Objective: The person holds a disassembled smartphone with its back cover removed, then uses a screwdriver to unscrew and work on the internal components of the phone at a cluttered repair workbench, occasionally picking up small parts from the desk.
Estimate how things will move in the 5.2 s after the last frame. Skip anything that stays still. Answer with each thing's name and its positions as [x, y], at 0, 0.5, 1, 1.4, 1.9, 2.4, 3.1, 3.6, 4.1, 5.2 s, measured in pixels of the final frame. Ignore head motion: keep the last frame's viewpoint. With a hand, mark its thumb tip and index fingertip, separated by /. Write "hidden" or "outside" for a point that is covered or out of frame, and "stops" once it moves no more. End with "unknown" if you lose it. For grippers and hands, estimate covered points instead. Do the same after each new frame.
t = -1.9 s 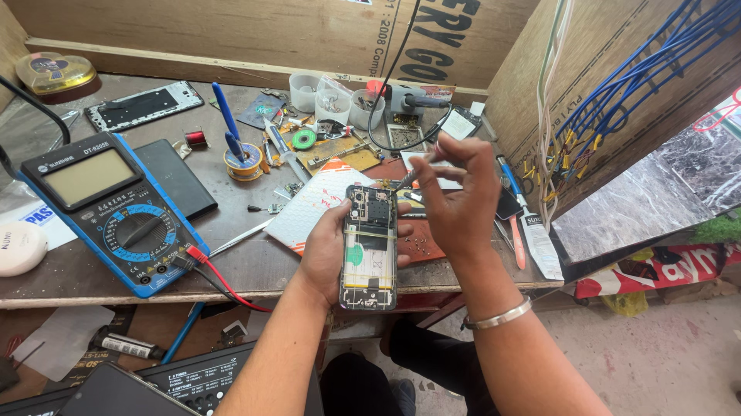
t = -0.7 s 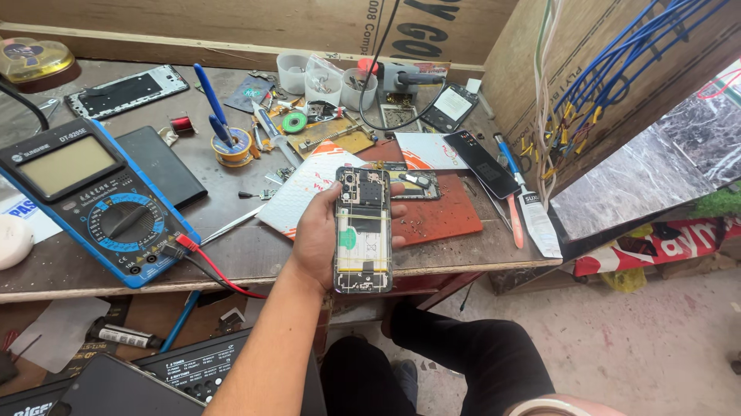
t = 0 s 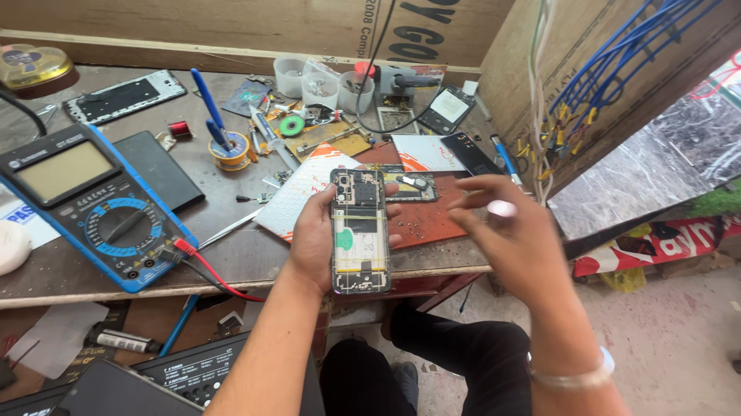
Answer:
silver precision screwdriver with pink cap: [500, 213] [442, 212] [439, 183] [395, 167] [395, 166] [417, 143] [401, 153] [396, 153] [376, 153] [382, 152]
left hand: [333, 188]/[378, 177] [334, 187]/[378, 178] [338, 190]/[385, 183] [341, 188]/[383, 178] [342, 189]/[385, 180] [340, 187]/[388, 183] [340, 188]/[383, 185] [340, 188]/[384, 186] [341, 190]/[381, 177] [341, 190]/[387, 191]
right hand: [457, 223]/[466, 193] [420, 227]/[423, 202] [408, 195]/[438, 163] [366, 174]/[392, 148] [369, 177]/[388, 151] [392, 159]/[395, 126] [404, 140]/[424, 122] [399, 139]/[418, 123] [375, 148]/[388, 114] [377, 131]/[387, 111]

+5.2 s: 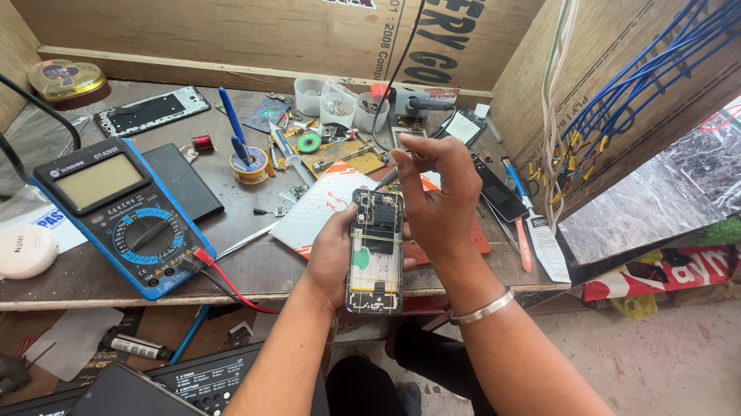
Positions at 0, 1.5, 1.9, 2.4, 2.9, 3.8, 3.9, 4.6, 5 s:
silver precision screwdriver with pink cap: [396, 171] [445, 245] [452, 230] [438, 184] [432, 180] [452, 168] [449, 170] [443, 174] [443, 172]
right hand: [392, 151]/[403, 132] [435, 254]/[433, 224] [441, 243]/[466, 210] [414, 202]/[443, 178] [410, 200]/[428, 175] [453, 173]/[498, 137] [447, 173]/[495, 137] [440, 176]/[485, 142] [442, 174]/[487, 139]

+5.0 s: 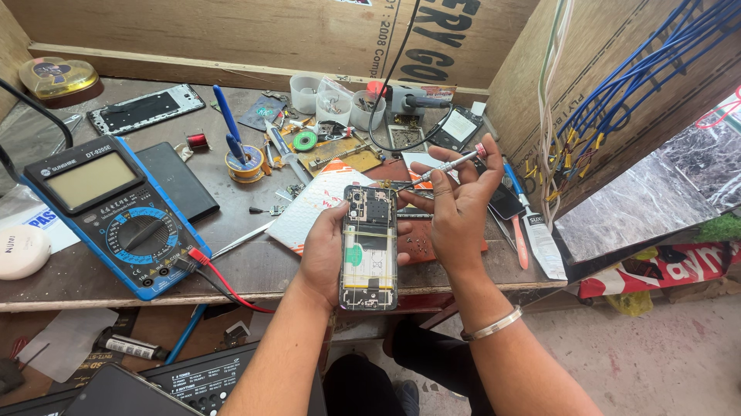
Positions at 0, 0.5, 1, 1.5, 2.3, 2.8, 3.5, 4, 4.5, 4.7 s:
silver precision screwdriver with pink cap: [440, 170] [439, 170] [435, 171] [431, 173] [421, 177] [424, 180] [427, 181] [485, 179] [441, 225] [437, 223]
right hand: [438, 172]/[484, 137] [432, 172]/[477, 135] [426, 178]/[470, 138] [420, 182]/[463, 142] [431, 172]/[449, 155] [430, 170]/[454, 154] [436, 164]/[456, 156] [479, 188]/[507, 135] [432, 240]/[428, 203] [429, 240]/[427, 200]

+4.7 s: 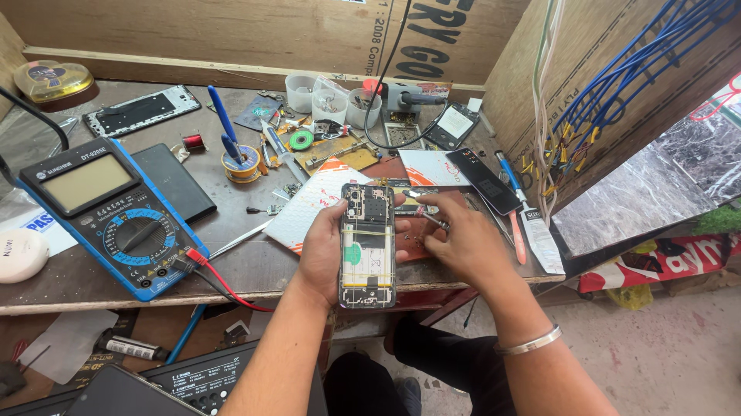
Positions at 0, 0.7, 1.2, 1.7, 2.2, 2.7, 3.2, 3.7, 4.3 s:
silver precision screwdriver with pink cap: [435, 220] [425, 207] [418, 209] [447, 180] [434, 186] [432, 186] [431, 187] [406, 196] [415, 192]
right hand: [428, 237]/[425, 197] [401, 220]/[430, 193] [403, 221]/[418, 202] [445, 185]/[485, 142] [423, 192]/[464, 149] [422, 190]/[462, 149] [421, 191]/[459, 150] [413, 195]/[419, 164] [424, 182]/[436, 163]

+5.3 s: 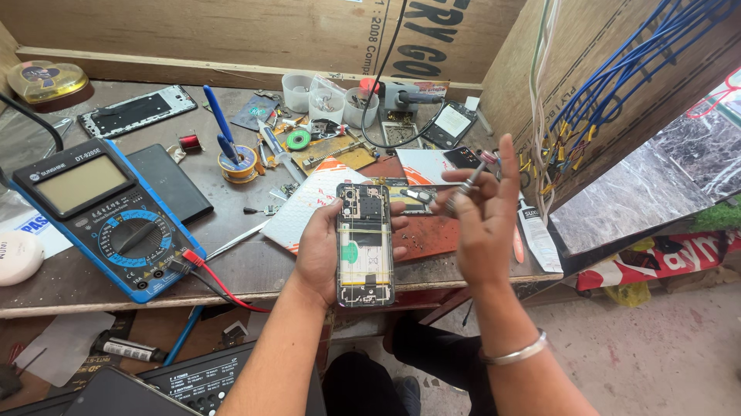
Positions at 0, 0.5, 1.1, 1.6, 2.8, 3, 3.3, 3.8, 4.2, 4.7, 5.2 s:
silver precision screwdriver with pink cap: [469, 183] [443, 232] [450, 221] [381, 203] [371, 188] [376, 182] [404, 158] [392, 168] stops
right hand: [460, 199]/[501, 144] [427, 249]/[426, 214] [428, 228]/[454, 195] [366, 207]/[396, 185] [354, 193]/[376, 174] [359, 186]/[379, 169] [400, 169]/[435, 116] [382, 175]/[414, 131] stops

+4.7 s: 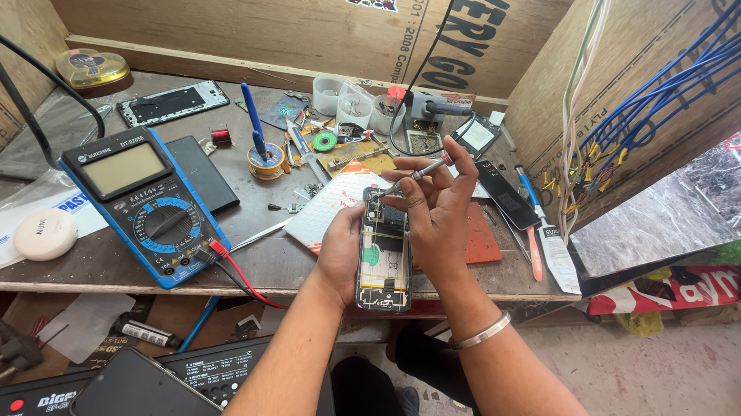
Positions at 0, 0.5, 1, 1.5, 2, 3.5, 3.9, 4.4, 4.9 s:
silver precision screwdriver with pink cap: [416, 176] [415, 175] [412, 175] [417, 174] [416, 174] [392, 175] [393, 178] [394, 181] [411, 165]
right hand: [406, 181]/[442, 141] [405, 180]/[441, 140] [403, 181]/[438, 140] [406, 180]/[445, 141] [404, 180]/[442, 140] [400, 161]/[406, 140] [393, 165]/[408, 140] [393, 163]/[409, 140] [389, 183]/[440, 125]

